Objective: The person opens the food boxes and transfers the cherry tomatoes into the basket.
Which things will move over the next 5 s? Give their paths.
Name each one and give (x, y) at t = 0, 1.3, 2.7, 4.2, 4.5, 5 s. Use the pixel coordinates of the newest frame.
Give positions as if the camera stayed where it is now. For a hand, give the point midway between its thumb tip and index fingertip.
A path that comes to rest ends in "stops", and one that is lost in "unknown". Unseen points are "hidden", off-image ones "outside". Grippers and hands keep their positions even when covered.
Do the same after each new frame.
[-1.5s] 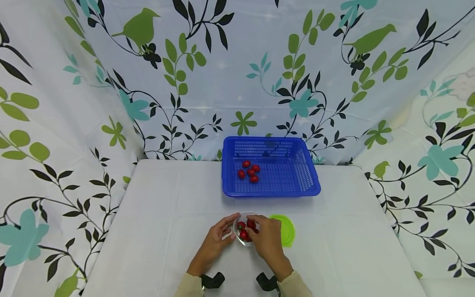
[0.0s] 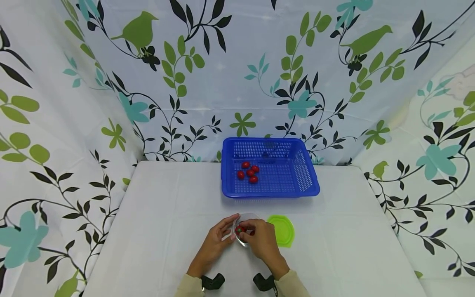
red cherry tomato: hidden (243, 224) (259, 187) (262, 165) stops
right hand: (236, 229) (240, 223) (257, 186) (261, 164) stops

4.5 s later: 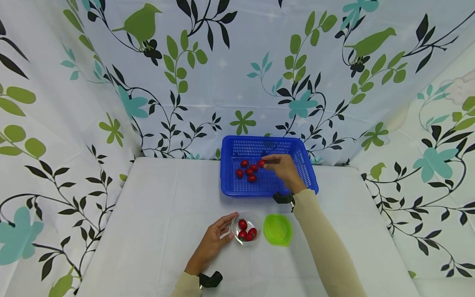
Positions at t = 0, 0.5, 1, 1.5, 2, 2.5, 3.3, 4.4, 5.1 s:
right hand: (260, 163) (259, 162) (259, 162) (259, 164) (258, 166) (260, 165) (266, 156) (248, 206) (239, 218)

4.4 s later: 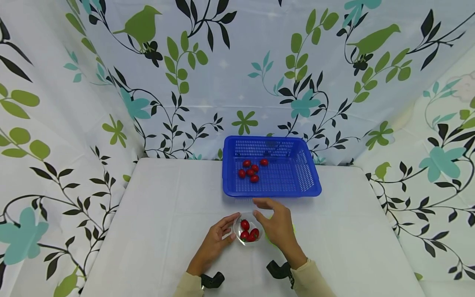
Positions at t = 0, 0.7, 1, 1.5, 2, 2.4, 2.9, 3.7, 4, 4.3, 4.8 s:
red cherry tomato: (245, 224) (245, 224) (245, 224) (243, 225) (241, 226) (241, 224) (245, 222) (250, 216) (250, 213) (252, 208) (257, 199)
right hand: (249, 206) (241, 218) (240, 220) (238, 224) (236, 226) (237, 224) (242, 222) (247, 215) (248, 212) (250, 208) (254, 199)

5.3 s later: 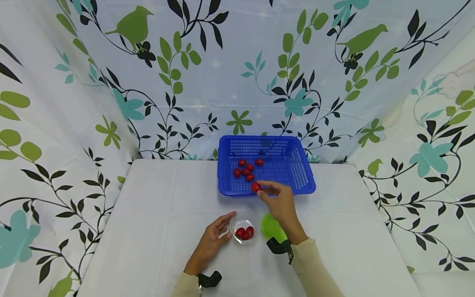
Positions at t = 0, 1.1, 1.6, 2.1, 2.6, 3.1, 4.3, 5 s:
red cherry tomato: (255, 187) (260, 170) (260, 165) (259, 162) (259, 162) (259, 165) (260, 170) (260, 170)
right hand: (254, 187) (259, 169) (259, 165) (258, 161) (258, 161) (256, 166) (260, 163) (259, 160)

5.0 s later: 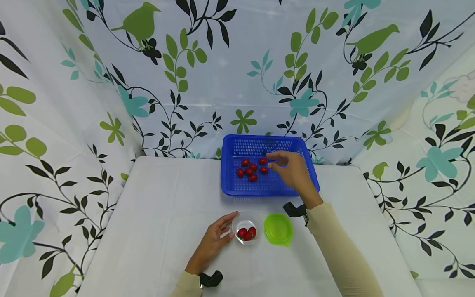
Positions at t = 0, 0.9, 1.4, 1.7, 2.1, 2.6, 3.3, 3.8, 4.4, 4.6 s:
red cherry tomato: (248, 237) (248, 237) (248, 237) (248, 237) (248, 237) (242, 231) (241, 227) (245, 222) (248, 216) (250, 212)
right hand: (264, 161) (255, 202) (245, 219) (241, 223) (238, 228) (234, 232) (237, 226) (241, 222) (244, 215) (246, 211)

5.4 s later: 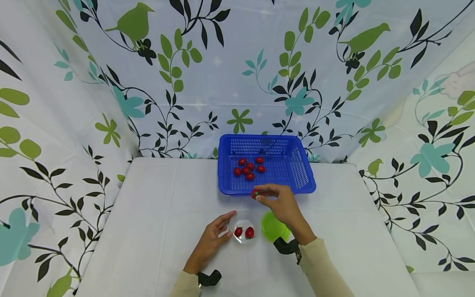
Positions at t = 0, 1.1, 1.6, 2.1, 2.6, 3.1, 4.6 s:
red cherry tomato: (255, 195) (265, 168) (264, 162) (263, 159) (266, 157) (267, 157) (266, 165)
right hand: (252, 193) (262, 167) (262, 160) (262, 157) (264, 155) (264, 156) (261, 165)

